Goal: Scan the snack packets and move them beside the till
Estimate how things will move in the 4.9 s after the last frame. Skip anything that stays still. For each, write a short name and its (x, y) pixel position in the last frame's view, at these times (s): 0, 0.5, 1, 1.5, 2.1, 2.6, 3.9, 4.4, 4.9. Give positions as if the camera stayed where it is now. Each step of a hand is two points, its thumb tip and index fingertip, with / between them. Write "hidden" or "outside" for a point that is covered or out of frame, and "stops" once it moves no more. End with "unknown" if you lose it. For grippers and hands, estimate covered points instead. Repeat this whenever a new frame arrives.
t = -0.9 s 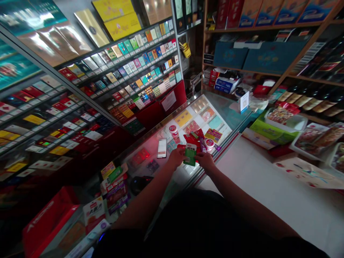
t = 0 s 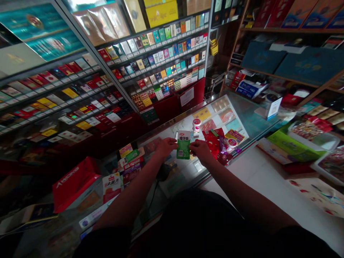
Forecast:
green and white snack packet: (184, 145) (172, 144) (167, 147) (163, 150) (163, 150) (153, 146) hidden (132, 154) (132, 154)
left hand: (179, 146)/(177, 142) (168, 145)/(167, 140) (163, 147)/(162, 143) (160, 149)/(159, 146) (160, 151)/(159, 147) (149, 148)/(149, 144) unknown
right hand: (188, 147)/(189, 147) (177, 145)/(178, 145) (172, 148)/(172, 147) (168, 151)/(168, 152) (168, 152)/(167, 152) (163, 151)/(163, 150) (180, 160)/(181, 160) (197, 159)/(197, 161) (214, 160)/(215, 157)

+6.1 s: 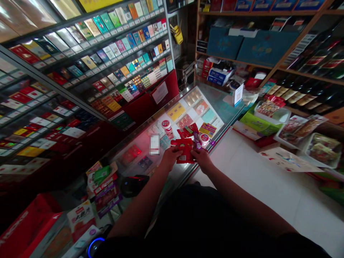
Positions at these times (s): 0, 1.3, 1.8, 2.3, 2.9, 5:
red candy pouch: (183, 150) (159, 159) (144, 155) (142, 155) (142, 157) (74, 225)
left hand: (185, 151)/(182, 151) (150, 171)/(151, 169) (132, 165)/(130, 160) (128, 167)/(125, 162) (129, 168)/(127, 162) (55, 239)/(57, 240)

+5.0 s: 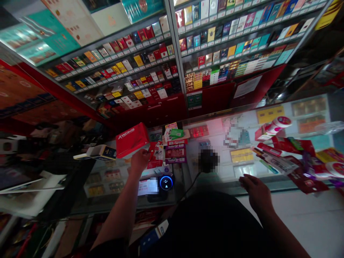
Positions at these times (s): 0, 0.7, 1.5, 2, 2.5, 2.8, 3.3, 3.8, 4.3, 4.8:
white snack packet: (282, 164) (282, 164) (282, 164) (281, 159) (296, 166) (294, 175) (262, 167) (262, 153) (253, 144) (239, 141)
left hand: (150, 153)/(149, 155) (184, 153)/(180, 153) (238, 182)/(233, 185) (254, 184)/(249, 188) (265, 184)/(260, 185) (266, 169)/(258, 164) (251, 163)/(245, 160) (252, 147)/(242, 142) (239, 138)/(234, 134) (228, 137)/(224, 133)
right hand: (242, 177)/(243, 175) (254, 185)/(254, 185) (293, 187)/(290, 191) (283, 163)/(284, 168) (316, 178)/(311, 179) (327, 191)/(315, 188) (284, 171)/(284, 173) (278, 156)/(277, 155) (266, 148)/(270, 148) (251, 145)/(254, 144)

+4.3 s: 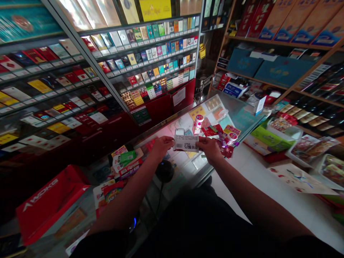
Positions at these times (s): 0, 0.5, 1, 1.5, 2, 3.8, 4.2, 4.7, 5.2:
white snack packet: (187, 143) (179, 145) (176, 148) (174, 150) (169, 149) (118, 184) (114, 186) stops
left hand: (176, 143)/(173, 140) (170, 144)/(167, 142) (166, 147)/(164, 144) (165, 149)/(163, 145) (159, 146)/(157, 146) (115, 179)/(113, 181) (181, 155)/(180, 154) (193, 146)/(193, 140) (196, 142)/(194, 139)
right hand: (194, 143)/(197, 141) (187, 143)/(189, 142) (183, 147)/(185, 144) (181, 149)/(183, 147) (177, 147)/(178, 144) (199, 146)/(200, 143) (199, 147)/(200, 142) (201, 148)/(203, 144) (202, 148)/(202, 144)

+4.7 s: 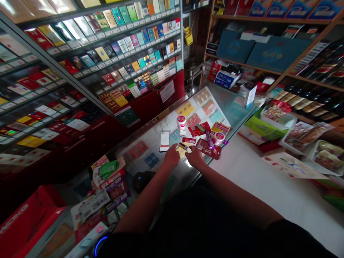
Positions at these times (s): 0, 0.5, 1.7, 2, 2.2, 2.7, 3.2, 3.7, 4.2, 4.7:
dark brown candy stick: (184, 148) (184, 147) (185, 153) (186, 152) (184, 154) (175, 157) (164, 156) (154, 157) (150, 162) (149, 165)
left hand: (177, 151)/(178, 144) (181, 146)/(180, 142) (186, 156)/(184, 151) (182, 152)/(179, 152) (180, 154)/(176, 154) (169, 159)/(165, 157) (155, 158)/(152, 153) (145, 159)/(143, 155) (141, 164)/(139, 158) (139, 166)/(137, 161)
right hand: (186, 152)/(189, 147) (188, 153)/(188, 148) (190, 152)/(191, 152) (192, 150)/(194, 152) (191, 153)/(194, 150) (184, 161)/(185, 155) (171, 159)/(171, 154) (160, 160)/(160, 157) (155, 164)/(154, 160) (154, 166)/(152, 162)

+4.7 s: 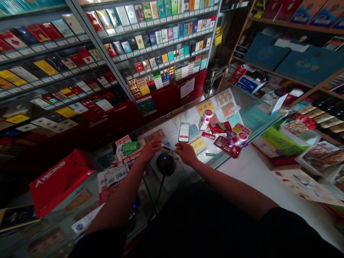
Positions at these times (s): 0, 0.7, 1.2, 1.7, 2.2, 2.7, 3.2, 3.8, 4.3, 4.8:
dark brown candy stick: (168, 150) (140, 151) (129, 161) (119, 172) stops
green gum stick: (211, 154) (211, 154) (211, 154) (211, 154) (211, 154) (211, 154) (211, 157) (208, 158) (203, 154) (192, 137)
left hand: (165, 147)/(162, 143) (135, 153)/(131, 151) unknown
right hand: (176, 150)/(175, 147) (183, 152)/(183, 150) (193, 157)/(193, 155) (202, 163)/(201, 161) (215, 167)/(214, 165) (221, 159)/(221, 154) (219, 158)/(218, 152) (215, 159)/(213, 158) (208, 152)/(209, 150) (201, 138)/(201, 137)

